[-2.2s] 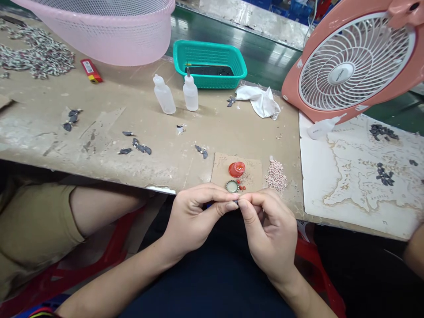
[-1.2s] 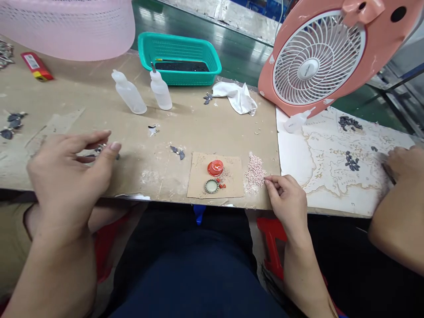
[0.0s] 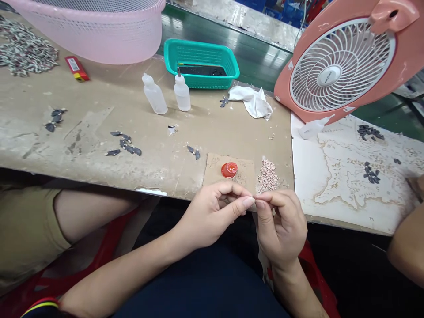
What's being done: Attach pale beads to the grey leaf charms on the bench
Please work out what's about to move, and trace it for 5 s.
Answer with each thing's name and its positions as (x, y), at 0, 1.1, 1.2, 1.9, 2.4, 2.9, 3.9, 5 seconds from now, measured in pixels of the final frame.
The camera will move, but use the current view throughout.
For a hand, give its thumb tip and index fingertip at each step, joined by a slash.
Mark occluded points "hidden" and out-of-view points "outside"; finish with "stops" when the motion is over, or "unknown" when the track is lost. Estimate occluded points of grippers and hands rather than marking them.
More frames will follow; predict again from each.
grey leaf charm: hidden hidden hidden hidden (176, 163) (201, 177) (229, 201) (228, 202)
pale bead: (256, 201) (243, 183) (241, 178) (234, 170) (234, 170) (243, 173) (234, 200) hidden
left hand: (254, 201)/(255, 205) (203, 156)/(199, 152) (202, 155)/(197, 153) (185, 163)/(189, 156) (188, 164)/(190, 160) (200, 178)/(201, 173) (227, 203)/(228, 196) (226, 203)/(233, 200)
right hand: (260, 201)/(256, 199) (246, 182)/(244, 186) (244, 178)/(242, 182) (239, 170)/(238, 173) (238, 171)/(238, 173) (247, 171)/(245, 177) (237, 203)/(232, 202) (231, 202)/(225, 203)

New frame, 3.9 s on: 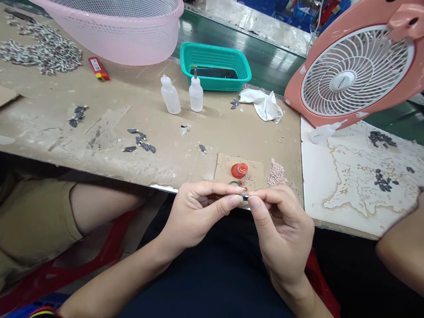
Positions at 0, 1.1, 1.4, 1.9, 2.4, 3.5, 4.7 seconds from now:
grey leaf charm: (244, 199) (241, 200) (201, 156) hidden hidden hidden hidden
pale bead: hidden hidden hidden hidden hidden (251, 194) (248, 171)
left hand: (242, 200)/(245, 193) (239, 201)/(247, 199) (196, 157)/(198, 153) (163, 135)/(158, 123) (243, 185)/(246, 183) (241, 197)/(250, 197) (199, 154)/(198, 156)
right hand: (252, 201)/(248, 200) (244, 200)/(238, 201) (282, 182)/(279, 177) (290, 182)/(287, 181) (292, 190)/(287, 189) (254, 197)/(251, 196) (254, 170)/(251, 174)

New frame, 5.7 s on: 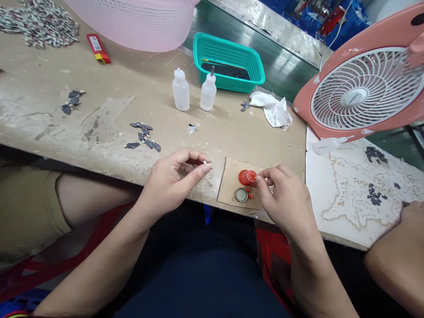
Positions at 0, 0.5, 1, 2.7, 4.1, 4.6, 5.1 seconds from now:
grey leaf charm: (202, 163) (246, 195) (268, 216) (266, 217) hidden hidden hidden
bunch of grey leaf charms: (376, 195) (376, 195) (376, 195) (376, 195) hidden hidden (308, 265)
pale bead: (255, 178) (268, 195) (270, 215) (266, 217) hidden hidden hidden
left hand: (210, 167)/(208, 163) (244, 198)/(242, 193) (265, 216)/(264, 211) (263, 220)/(267, 217) unknown
right hand: (259, 177)/(260, 181) (273, 196)/(269, 199) (272, 217)/(272, 216) (268, 218)/(265, 215) (370, 175)/(376, 171) (336, 222)/(331, 218) (325, 253)/(327, 255)

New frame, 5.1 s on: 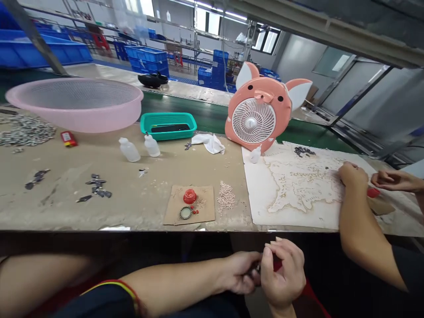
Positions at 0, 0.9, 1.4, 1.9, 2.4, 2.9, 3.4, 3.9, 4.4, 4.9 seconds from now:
bunch of grey leaf charms: (257, 267) (187, 224) (154, 204) stops
grey leaf charm: hidden hidden hidden hidden hidden hidden hidden (142, 211) (146, 208) (167, 218)
pale bead: hidden hidden (219, 220) (197, 231) (198, 216) (196, 201) (193, 197) (194, 198) (190, 197) (174, 217)
left hand: (275, 247)/(274, 262) (170, 194)/(167, 201) (192, 218)/(192, 228) (195, 226)/(193, 237) (151, 215)/(155, 212) (148, 217)/(148, 221) (146, 215)/(152, 207) (143, 212)/(148, 207) (145, 211)/(144, 209) (168, 225)/(162, 216)
right hand: (268, 248)/(267, 248) (232, 212)/(233, 214) (222, 220)/(219, 225) (203, 235)/(199, 234) (202, 214)/(200, 220) (199, 202)/(198, 204) (195, 197)/(196, 198) (195, 198)/(197, 199) (191, 196)/(190, 200) (178, 218)/(173, 220)

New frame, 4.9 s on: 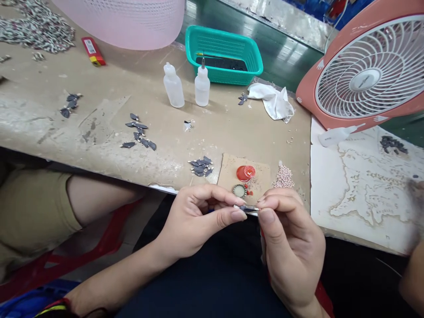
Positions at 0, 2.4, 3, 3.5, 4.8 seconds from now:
pale bead: hidden hidden hidden (279, 219) (261, 187)
left hand: (245, 216)/(247, 208) (175, 141)/(170, 127) (251, 195)/(260, 195) (288, 220)/(281, 228) (207, 171)/(210, 169)
right hand: (262, 212)/(257, 214) (296, 184)/(293, 184) (314, 197)/(304, 199) (278, 222)/(281, 220) (265, 187)/(261, 192)

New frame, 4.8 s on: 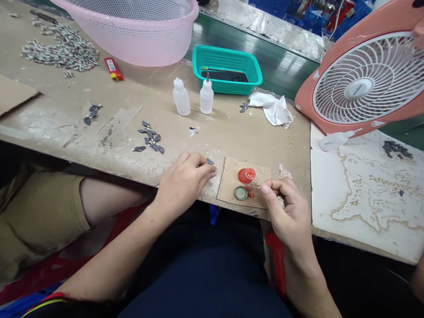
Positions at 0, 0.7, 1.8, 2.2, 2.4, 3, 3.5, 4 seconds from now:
grey leaf charm: hidden hidden (239, 190) (255, 200) (257, 203) (255, 204) stops
pale bead: (260, 187) (256, 175) (270, 188) (264, 203) (262, 203) (260, 204) stops
left hand: (210, 173)/(212, 171) (206, 180)/(208, 181) (240, 192)/(237, 191) (254, 202)/(254, 197) (255, 206)/(257, 198) (255, 208)/(257, 201) (256, 212)/(258, 204) (257, 211)/(259, 205)
right hand: (264, 187)/(261, 192) (258, 175)/(257, 178) (273, 186)/(269, 191) (269, 204)/(265, 206) (266, 205)/(262, 205) (263, 206)/(259, 207) (264, 209)/(260, 212) (262, 208)/(259, 211)

